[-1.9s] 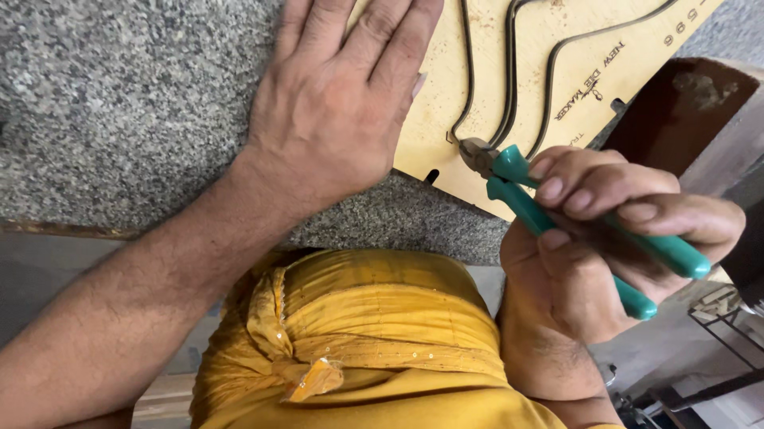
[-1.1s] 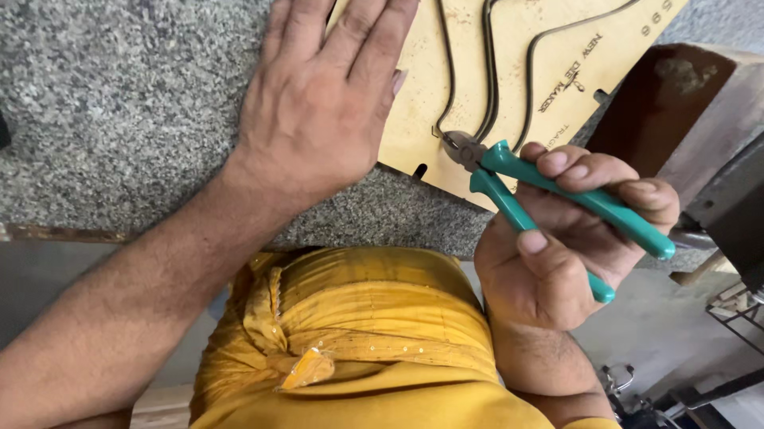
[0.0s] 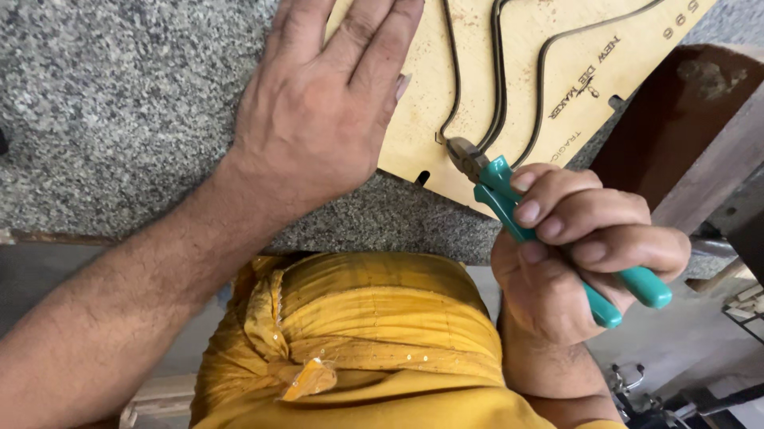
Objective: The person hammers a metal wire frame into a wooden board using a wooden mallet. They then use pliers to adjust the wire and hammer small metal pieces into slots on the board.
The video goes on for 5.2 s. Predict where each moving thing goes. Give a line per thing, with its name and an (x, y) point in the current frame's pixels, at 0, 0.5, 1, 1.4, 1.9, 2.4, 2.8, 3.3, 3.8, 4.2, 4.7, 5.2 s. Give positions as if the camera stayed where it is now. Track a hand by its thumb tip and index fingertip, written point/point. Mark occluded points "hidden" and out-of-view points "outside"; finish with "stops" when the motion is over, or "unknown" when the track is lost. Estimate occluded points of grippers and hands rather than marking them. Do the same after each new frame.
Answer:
wooden die board with two curved metal outlines: (499, 69) (499, 69) (498, 55) (492, 47) (466, 43) (466, 43) (466, 43) (466, 43) (490, 67) (490, 67) (500, 61) (507, 64)
green-handled cutting pliers: (537, 217) (586, 209) (565, 174) (530, 165) (534, 150) (533, 119) (540, 135) (526, 118) (605, 138) (609, 182) (594, 209) (578, 237)
left hand: (402, 76)/outside (400, 80)/outside (413, 109)/outside (409, 202)/outside (404, 211)/outside (406, 207)/(366, 3) (411, 212)/(373, 5) (411, 207)/outside (414, 206)/(363, 3) (420, 208)/(350, 68) (427, 209)/(366, 92) (426, 203)/(379, 95)
right hand: (528, 242)/(600, 252) (604, 247)/(722, 198) (563, 234)/(664, 201) (571, 251)/(694, 88) (557, 178)/(651, 121) (571, 140)/(644, 79) (558, 160)/(684, 48) (558, 110)/(634, 65) (684, 174)/outside (652, 232)/outside (613, 251)/(720, 216) (608, 280)/(679, 290)

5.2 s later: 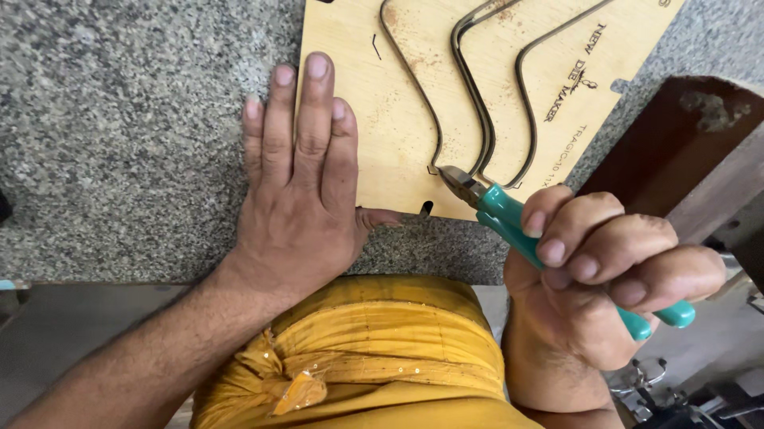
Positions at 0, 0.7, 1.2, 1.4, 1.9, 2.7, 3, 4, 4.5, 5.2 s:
wooden die board with two curved metal outlines: (460, 74) (460, 74) (460, 74) (448, 41) (397, 31) (351, 117) (359, 106) (351, 99) (338, 105) (408, 87)
green-handled cutting pliers: (543, 238) (557, 238) (619, 223) (653, 227) (696, 258) (615, 127) (612, 120) (704, 165) (646, 182) (566, 205)
left hand: (399, 210)/(343, 108) (404, 216)/(343, 106) (401, 73)/(378, 8) (432, 2)/outside outside (384, 57)/(391, 73) (384, 54)/(404, 68) (396, 50)/(389, 55) (401, 73)/(411, 95) (412, 241)/(383, 112)
right hand: (574, 281)/(642, 290) (571, 280)/(684, 260) (664, 260)/(729, 243) (714, 263)/outside (753, 294)/outside (626, 183)/outside (622, 168)/(749, 125) outside (689, 203)/(759, 197) (591, 261)/(682, 213)

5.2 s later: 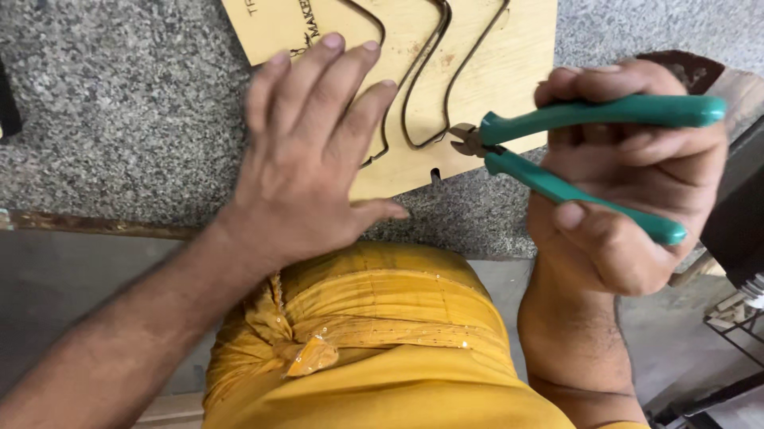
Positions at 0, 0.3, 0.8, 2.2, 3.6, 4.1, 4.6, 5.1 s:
wooden die board with two curved metal outlines: (412, 60) (372, 25) stops
green-handled cutting pliers: (555, 153) (536, 145) (536, 142) (622, 148) (605, 9) stops
wooden block mallet: (704, 83) (704, 83) (704, 83) (704, 83) (680, 144) (463, 219) (696, 174) (631, 119)
left hand: (411, 210)/(390, 79) (405, 199)/(380, 76) (404, 196)/(380, 85) (399, 191)/(383, 86) (337, 178)/(254, 2) (336, 166)/outside (319, 173)/outside (332, 188)/(271, 10)
right hand: (579, 200)/(653, 144) (553, 179)/(626, 100) (555, 166)/(624, 77) (664, 181)/(724, 127) (645, 185)/outside (378, 228)/(542, 302) (567, 212)/outside (555, 170)/outside

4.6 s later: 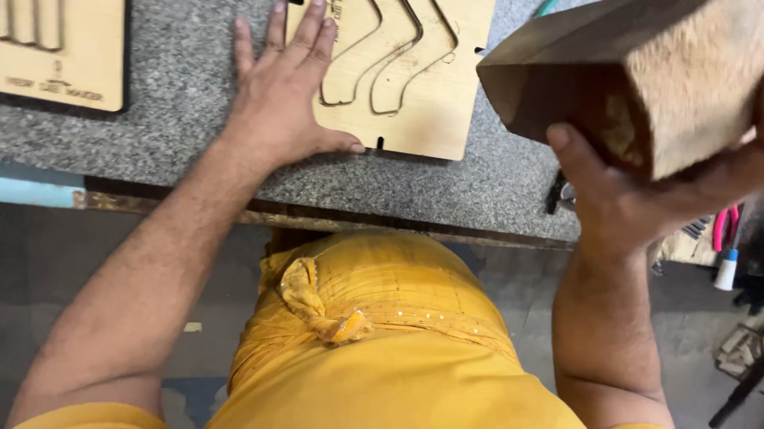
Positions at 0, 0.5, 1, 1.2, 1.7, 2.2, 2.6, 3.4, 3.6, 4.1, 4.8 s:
wooden die board with two curved metal outlines: (394, 54) (394, 54) (394, 54) (394, 54) (394, 54) (394, 54) (399, 16) outside outside (429, 96) (414, 90)
wooden block mallet: (627, 83) (589, 65) (583, 15) (541, 41) (592, 130) (616, 142) stops
left hand: (353, 150)/(324, 17) (366, 158)/(330, 22) (369, 153)/(326, 20) (370, 147)/(330, 14) (374, 154)/(327, 24) (363, 168)/(291, 28) (346, 173)/(314, 77) outside outside (356, 217)/(352, 187) (371, 214)/(350, 100)
right hand: (550, 135)/(750, 103) (539, 112)/(674, 71) (532, 77)/(674, 15) (510, 94)/(632, 38) (569, 135)/(651, 84) (534, 141)/(582, 104) (467, 193)/(505, 121) (551, 199)/(573, 167) (556, 193)/(566, 167) (549, 198)/(538, 148) outside

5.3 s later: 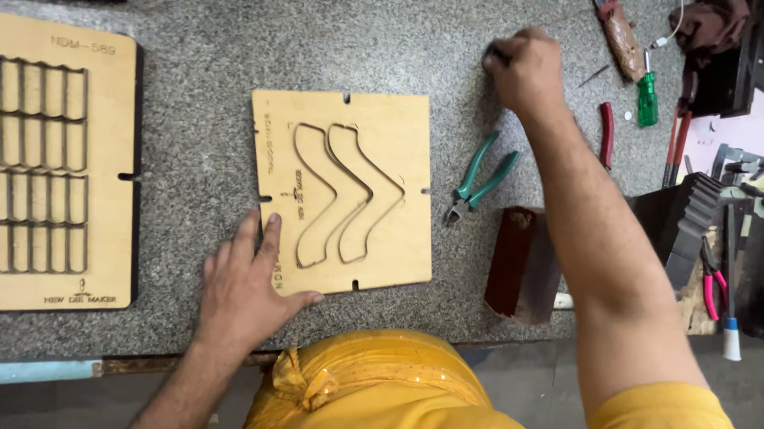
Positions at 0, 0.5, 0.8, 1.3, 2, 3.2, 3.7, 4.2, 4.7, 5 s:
wooden die board with two curved metal outlines: (346, 193) (331, 170) (327, 187) (297, 176) (269, 260) stops
green-handled cutting pliers: (480, 181) (480, 181) (480, 181) (480, 181) (421, 183) hidden hidden hidden hidden hidden
wooden block mallet: (523, 265) (523, 265) (530, 249) (477, 237) stops
small dark metal piece: hidden hidden hidden hidden hidden (410, 257) (410, 257) (410, 257) (391, 254) (404, 258)
small dark metal piece: hidden hidden hidden hidden hidden (371, 252) (376, 271) (381, 289) stops
small dark metal piece: hidden hidden hidden hidden hidden hidden (430, 255) (433, 274) stops
left hand: (317, 300)/(270, 212) (311, 260)/(260, 180) (406, 259)/(394, 192) (379, 248)/(374, 232) (414, 188)/(422, 168) (361, 240)/(366, 230) (370, 243)/(378, 234) (371, 271)/(371, 251) (365, 250)/(367, 243) (367, 251)/(370, 241)
right hand: (484, 63)/(494, 41) (472, 180)/(481, 146) (487, 263)/(544, 219) (398, 201)/(400, 165) (407, 269)/(396, 243) (418, 282)/(427, 258) (421, 263)/(433, 248) (428, 281)/(437, 259) (390, 241)/(393, 223) (431, 228)/(437, 209)

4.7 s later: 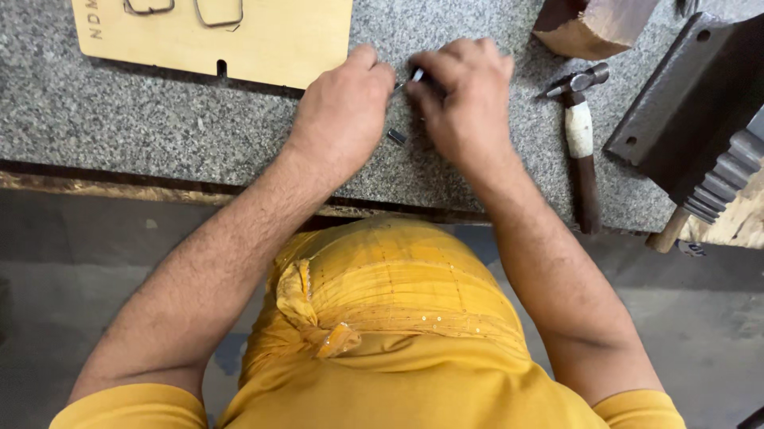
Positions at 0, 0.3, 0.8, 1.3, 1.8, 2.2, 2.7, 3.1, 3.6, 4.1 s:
wooden die board with two curved metal outlines: (217, 30) (217, 30) (217, 30) (217, 30) (217, 30) (261, 13) (323, 26) (335, 28) (347, 19) (347, 19)
small dark metal piece: (418, 74) (450, 52) stops
small dark metal piece: (395, 137) (395, 137) (395, 137) (395, 137) (395, 137) (395, 137) (395, 137) (395, 137) (450, 110) (357, 83)
small dark metal piece: (463, 135) (463, 135) (463, 133) (416, 182) (362, 190) (343, 145) (446, 161) (535, 143) (535, 138) (535, 132)
left hand: (374, 94)/(378, 86) (377, 95)/(383, 81) (367, 116)/(379, 84) (375, 190)/(374, 165) (367, 175)/(369, 174) (204, 84)/(165, 59) (296, 135)/(262, 107) (344, 133)/(325, 107) (338, 148)/(331, 127) (337, 129)/(328, 115)
right hand: (411, 84)/(418, 56) (473, 64)/(488, 31) (461, 146)/(477, 137) (432, 185)/(433, 178) (386, 193)/(387, 174) (377, 144)/(376, 132) (466, 165)/(468, 155) (546, 145)/(554, 134) (449, 121)/(467, 111) (388, 95)/(393, 87)

